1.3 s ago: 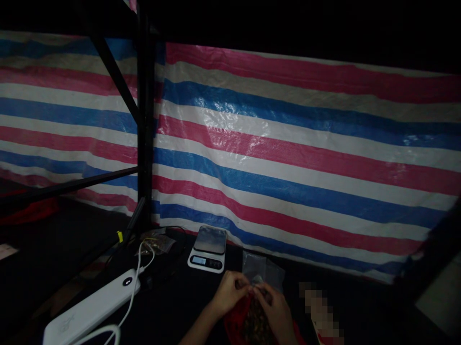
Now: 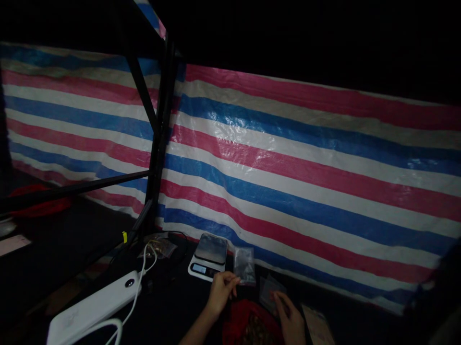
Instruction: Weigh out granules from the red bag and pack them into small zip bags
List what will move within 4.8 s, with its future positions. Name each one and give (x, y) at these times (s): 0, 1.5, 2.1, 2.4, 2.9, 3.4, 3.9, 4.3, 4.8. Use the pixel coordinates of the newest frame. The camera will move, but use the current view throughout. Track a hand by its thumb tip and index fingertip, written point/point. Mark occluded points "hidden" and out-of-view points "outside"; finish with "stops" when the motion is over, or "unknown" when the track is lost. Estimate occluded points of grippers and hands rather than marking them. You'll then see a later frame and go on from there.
small clear zip bag: (245, 265) (269, 288) (276, 289) stops
small clear zip bag: (162, 247) (160, 242) (195, 236) (265, 292) (256, 288) (257, 289) (258, 295) stops
left hand: (242, 276)/(240, 286) (173, 251)/(170, 251) (195, 232)/(193, 233) (262, 297)/(263, 297) (256, 306)/(258, 303) (260, 308)/(260, 313) (257, 308)/(256, 317) (252, 297)/(250, 306) (260, 313)/(258, 318)
right hand: (274, 296)/(270, 293) (274, 300)/(280, 287) (278, 292)/(270, 288) (269, 298)/(262, 287) (261, 303)/(255, 295) (260, 303)/(254, 298) (262, 305)/(257, 306) (263, 305)/(261, 309) (270, 306)/(263, 293)

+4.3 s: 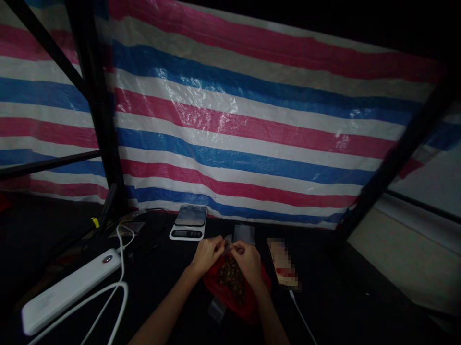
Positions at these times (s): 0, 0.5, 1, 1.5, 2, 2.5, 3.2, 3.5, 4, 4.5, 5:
small clear zip bag: (228, 242) (230, 241) (233, 237) (235, 247) (236, 249) (238, 251) (243, 249) (242, 250) (241, 243) (236, 236) (240, 236)
left hand: (223, 243)/(222, 250) (230, 253)/(229, 257) (225, 235)/(227, 242) (228, 244)/(230, 242) (229, 247)/(234, 241) (231, 242)/(236, 243) (237, 252)/(238, 250) (235, 250)/(235, 250) (234, 251)/(232, 251) (231, 249)/(231, 248) (231, 249)/(230, 249)
right hand: (233, 247)/(231, 250) (239, 247)/(234, 239) (241, 244)/(239, 234) (244, 264)/(242, 243) (239, 267)/(235, 252) (238, 257)/(236, 250) (254, 249)/(253, 248) (254, 249)/(253, 243) (248, 252)/(250, 239) (246, 250)/(247, 243) (247, 250)/(246, 248)

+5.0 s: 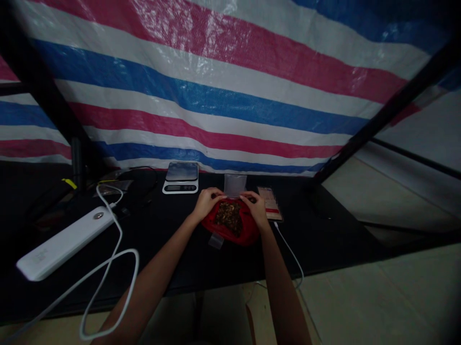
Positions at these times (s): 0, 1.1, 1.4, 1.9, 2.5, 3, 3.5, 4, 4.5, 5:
small clear zip bag: (235, 186) (234, 183) (234, 183) (233, 188) (232, 190) (234, 192) (236, 196) (234, 188) (238, 186) (236, 184)
small clear zip bag: (119, 187) (119, 187) (119, 187) (119, 187) (119, 187) (119, 187) (119, 187) (119, 187) (118, 180) (117, 172)
left hand: (227, 197)/(225, 197) (224, 193)/(225, 193) (226, 194)/(227, 194) (228, 197)/(228, 199) (229, 198)/(230, 199) (228, 200)/(230, 200) (229, 201)/(232, 203) (227, 199)/(224, 199) (139, 168)/(141, 164) (125, 177)/(127, 175)
right hand: (242, 196)/(241, 195) (240, 196)/(242, 188) (239, 197)/(242, 192) (237, 198)/(238, 199) (236, 199)/(236, 200) (233, 201)/(233, 201) (236, 199)/(235, 199) (239, 197)/(242, 190) (245, 186)/(247, 186) (246, 190)/(245, 188)

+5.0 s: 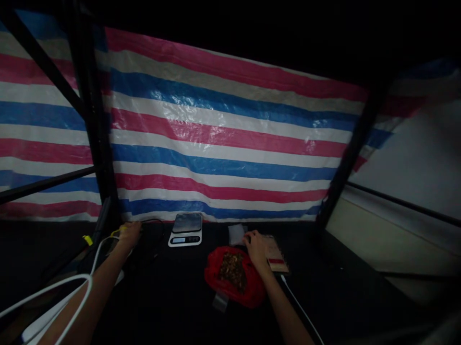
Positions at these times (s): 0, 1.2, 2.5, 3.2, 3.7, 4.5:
small clear zip bag: (133, 227) (221, 244) (219, 245) (221, 241) (217, 241) (230, 246)
left hand: (139, 231)/(140, 230) (217, 248)/(218, 255) (214, 253)/(213, 260) (219, 253)/(220, 261) (217, 243)/(217, 241) (229, 252)/(229, 245)
right hand: (247, 238)/(246, 237) (232, 239)/(227, 233) (227, 246)/(226, 245) (229, 237)/(225, 234) (227, 246)/(222, 238) (237, 249)/(231, 235)

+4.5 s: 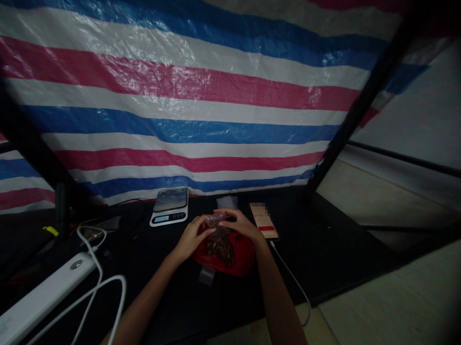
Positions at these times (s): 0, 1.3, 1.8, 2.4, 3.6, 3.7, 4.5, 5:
left hand: (213, 229)/(213, 221) (210, 226)/(212, 223) (212, 228)/(214, 224) (214, 231)/(215, 230) (203, 223)/(205, 224) (201, 222)/(203, 224) (199, 221)/(199, 220) (206, 225)/(206, 227)
right hand: (221, 225)/(215, 211) (220, 217)/(215, 206) (220, 215)/(215, 215) (216, 215)/(214, 216) (219, 226)/(217, 224) (219, 226)/(217, 223) (220, 228)/(219, 226) (222, 225)/(221, 225)

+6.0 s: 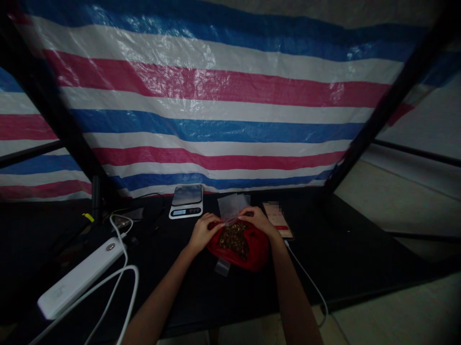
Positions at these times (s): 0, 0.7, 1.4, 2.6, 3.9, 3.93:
right hand: (240, 217)/(239, 218) (235, 216)/(235, 217) (234, 215)/(233, 217) (229, 218)/(236, 220) (228, 221)/(229, 223) (227, 221)/(229, 223)

